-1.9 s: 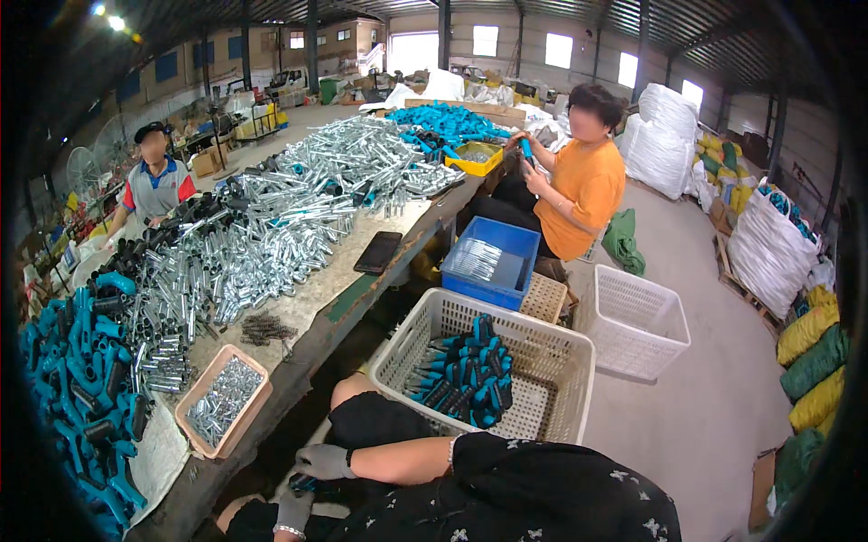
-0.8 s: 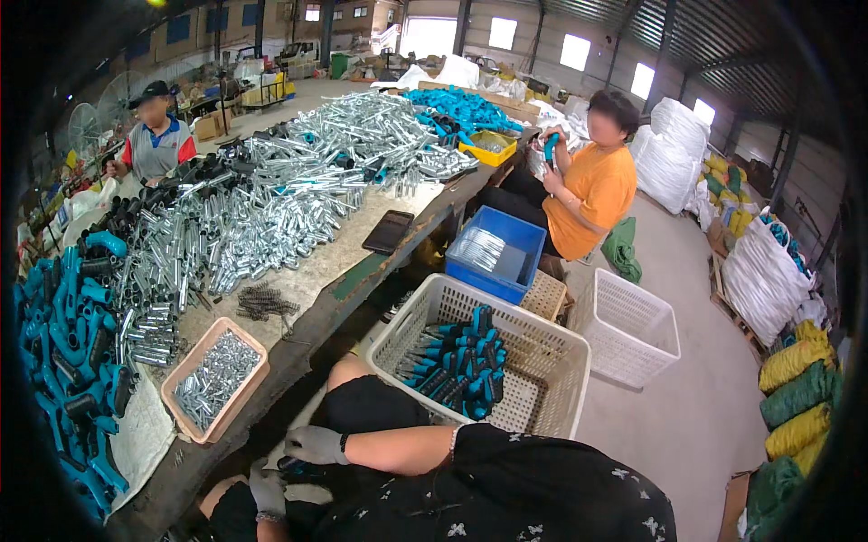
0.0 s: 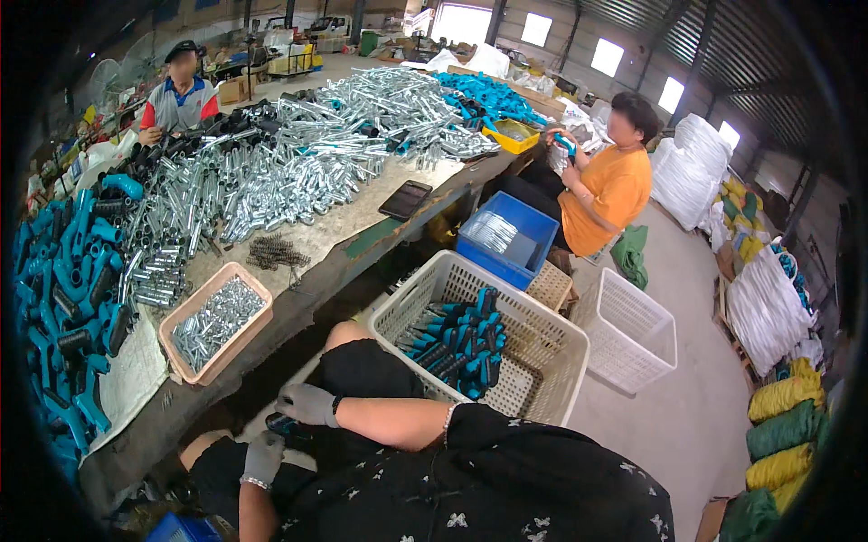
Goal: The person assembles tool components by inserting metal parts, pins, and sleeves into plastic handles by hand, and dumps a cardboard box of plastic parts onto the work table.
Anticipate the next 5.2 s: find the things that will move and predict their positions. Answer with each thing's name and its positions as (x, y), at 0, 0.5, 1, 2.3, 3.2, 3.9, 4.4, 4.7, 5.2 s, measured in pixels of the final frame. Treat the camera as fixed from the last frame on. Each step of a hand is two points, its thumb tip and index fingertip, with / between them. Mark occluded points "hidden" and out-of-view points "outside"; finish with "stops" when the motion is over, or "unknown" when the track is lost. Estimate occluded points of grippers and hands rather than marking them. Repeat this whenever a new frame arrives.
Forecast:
teal and black tool handle with metal insert: (281, 424) (283, 421) (285, 420) (284, 420) (296, 438) (312, 434) hidden hidden hidden
left hand: (277, 438)/(274, 438) (285, 442)/(283, 441) (284, 442)/(283, 440) (284, 441)/(284, 441) (283, 437)/(270, 417) (321, 445)/(310, 427) (313, 455)/(306, 450) (313, 464)/(306, 458) (317, 451)/(310, 445)
right hand: (278, 408)/(284, 407) (279, 404)/(285, 403) (280, 404)/(288, 402) (279, 403)/(287, 400) (312, 433)/(303, 429) (321, 434)/(321, 427) (313, 444)/(316, 443) (312, 451)/(315, 447) (310, 450)/(314, 445)

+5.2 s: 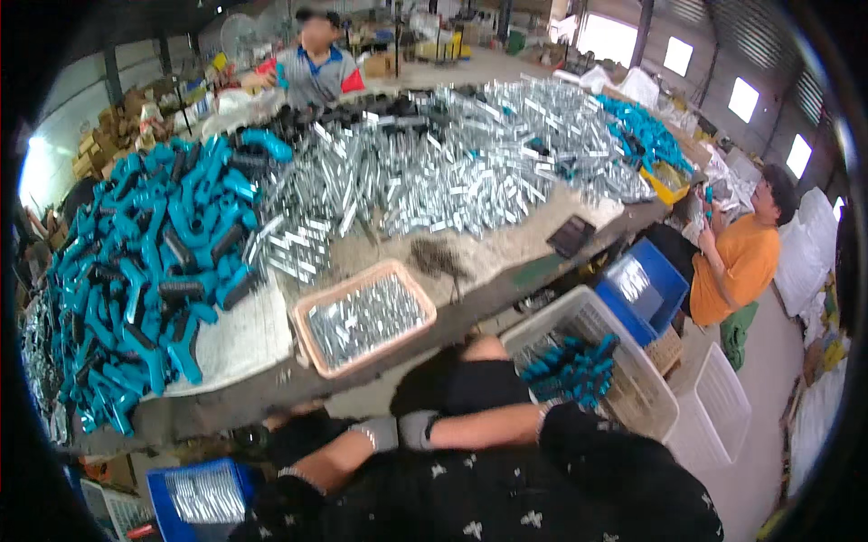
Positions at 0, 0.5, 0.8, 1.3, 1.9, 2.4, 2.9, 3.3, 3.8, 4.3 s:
teal and black tool handle with metal insert: hidden (431, 446) (493, 459) (597, 379) (536, 366) hidden hidden hidden hidden hidden
left hand: (408, 445)/(402, 435) (401, 470)/(402, 446) (410, 467)/(414, 450) (360, 444)/(360, 429) (337, 454)/(332, 440) (301, 400)/(290, 381) (259, 295)/(255, 280) (262, 276)/(263, 262) (250, 265)/(249, 259) (247, 339)/(227, 313)
right hand: (398, 439)/(403, 435) (473, 454)/(472, 437) (534, 471)/(531, 446) (605, 391)/(614, 381) (541, 383)/(540, 379) (500, 307)/(501, 287) (486, 260)/(491, 244) (479, 267)/(484, 252) (475, 268)/(477, 255) (485, 262)/(486, 252)

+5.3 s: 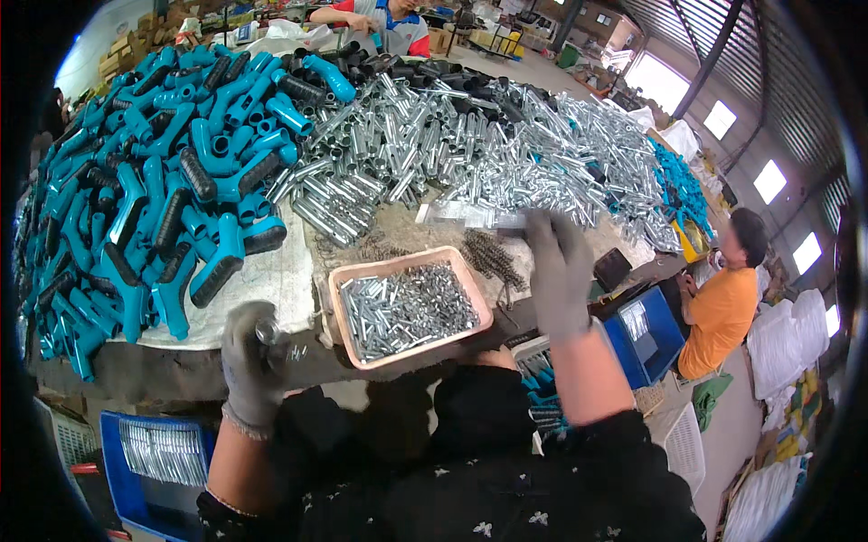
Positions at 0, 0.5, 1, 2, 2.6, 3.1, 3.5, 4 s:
silver metal sleeve tube: (275, 341) (411, 459) (362, 444) (369, 456) (172, 402) hidden hidden hidden
silver metal plunger: (496, 221) (472, 449) (386, 440) hidden hidden hidden hidden hidden
left hand: (293, 341)/(278, 316) (395, 475)/(394, 444) (386, 459)/(373, 435) (356, 468)/(349, 450) (180, 426)/(185, 414) (164, 443)/(161, 442) (171, 433)/(169, 433) (180, 411)/(176, 410)
right hand: (534, 222)/(523, 214) (487, 444)/(476, 436) (425, 369)/(433, 356) (425, 459)/(413, 440) (408, 416)/(395, 399) (411, 396)/(401, 393) (411, 403)/(404, 402) (382, 418)/(380, 411)

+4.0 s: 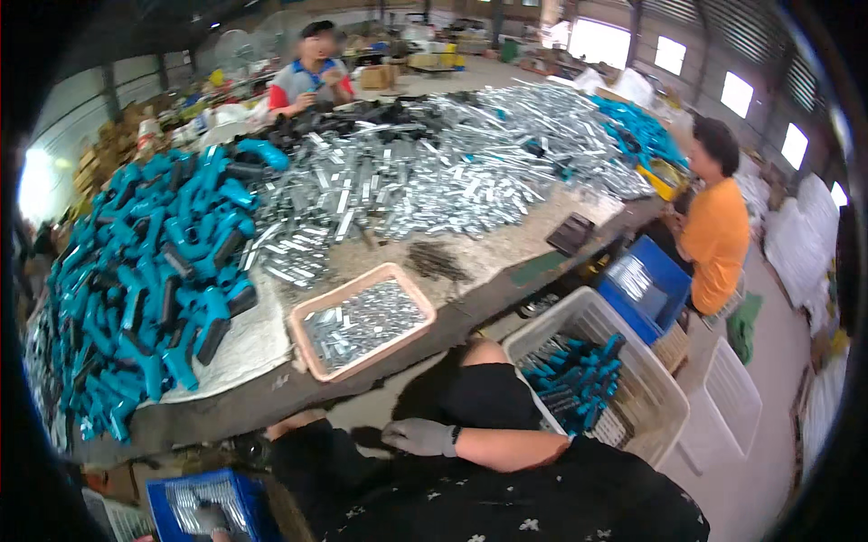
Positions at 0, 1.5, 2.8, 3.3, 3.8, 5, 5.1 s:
silver metal sleeve tube: hidden (205, 347) (199, 317) (383, 452) (383, 438) (397, 470) (396, 467)
slim silver metal rod: hidden (232, 384) (231, 347) (416, 467) (411, 454) (427, 439) (424, 439)
left hand: (223, 481)/(220, 481) (229, 376)/(236, 376) (228, 343)/(231, 342) (401, 483)/(394, 477) (392, 469)/(389, 467) (391, 490)/(385, 474) (390, 488)/(383, 473)
right hand: (386, 439)/(386, 435) (310, 450)/(273, 413) (319, 425)/(296, 398) (414, 479)/(401, 461) (411, 471)/(404, 461) (417, 451)/(422, 443) (416, 450)/(418, 446)

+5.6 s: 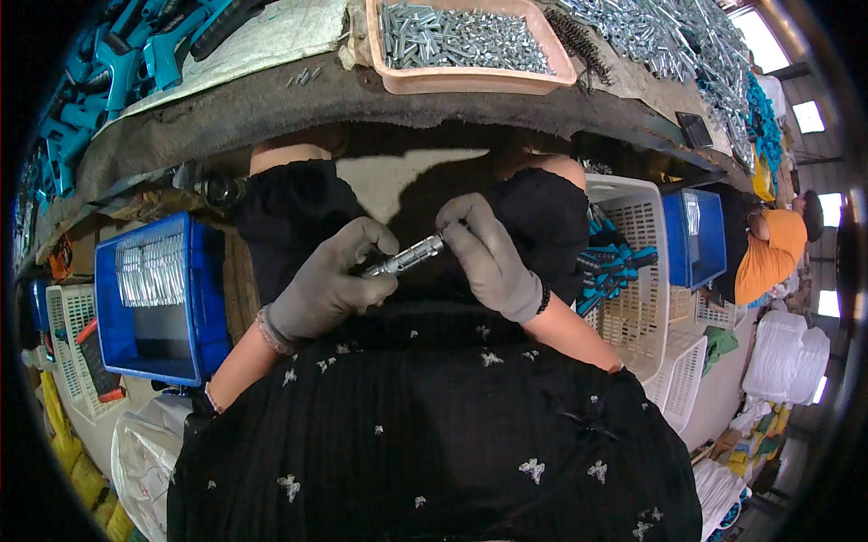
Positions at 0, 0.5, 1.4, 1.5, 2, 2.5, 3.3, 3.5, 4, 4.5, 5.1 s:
teal plastic handle with black grip: hidden hidden outside outside outside (470, 53) (458, 226) (451, 222) (421, 275) (396, 295) (421, 238)
silver metal sleeve tube: (415, 253) (401, 243) (337, 230) (340, 230) (336, 213) (340, 220) (386, 262) (380, 254) (386, 281) hidden hidden
slim silver metal rod: hidden hidden (306, 274) (308, 275) (294, 269) (295, 283) (324, 304) hidden hidden hidden (344, 294)
left hand: (394, 285)/(392, 257) (376, 277)/(381, 248) (315, 253)/(326, 245) (316, 252)/(326, 243) (306, 230)/(319, 225) (300, 234)/(315, 231) (360, 282)/(357, 273) (350, 273)/(348, 264) (387, 260)/(392, 247) (412, 264)/(427, 243) (375, 232)/(394, 242)
right hand: (453, 227)/(445, 225) (443, 218)/(440, 206) outside outside (495, 21)/outside (538, 105)/(515, 58) (484, 221)/(471, 205) (469, 227)/(463, 210) (455, 250)/(447, 243) (436, 232)/(430, 222) (418, 62)/(413, 40)

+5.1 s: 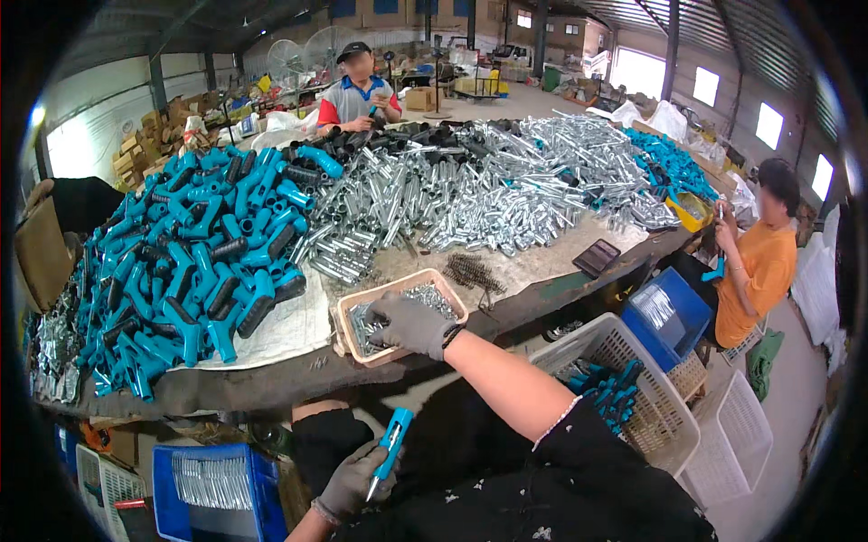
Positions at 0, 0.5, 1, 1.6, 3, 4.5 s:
teal plastic handle with black grip: (393, 440) (385, 423) (382, 415) (364, 449) (427, 478) (433, 482)
left hand: (383, 449)/(397, 452) (375, 433)/(391, 438) (383, 447)/(388, 441) (375, 462)/(379, 445) (427, 491)/(431, 479) (431, 492)/(435, 481)
right hand: (377, 340)/(369, 325) (372, 338)/(376, 334) (389, 312)/(392, 310) (378, 430)/(365, 417) (440, 481)/(415, 472) (443, 487)/(422, 473)

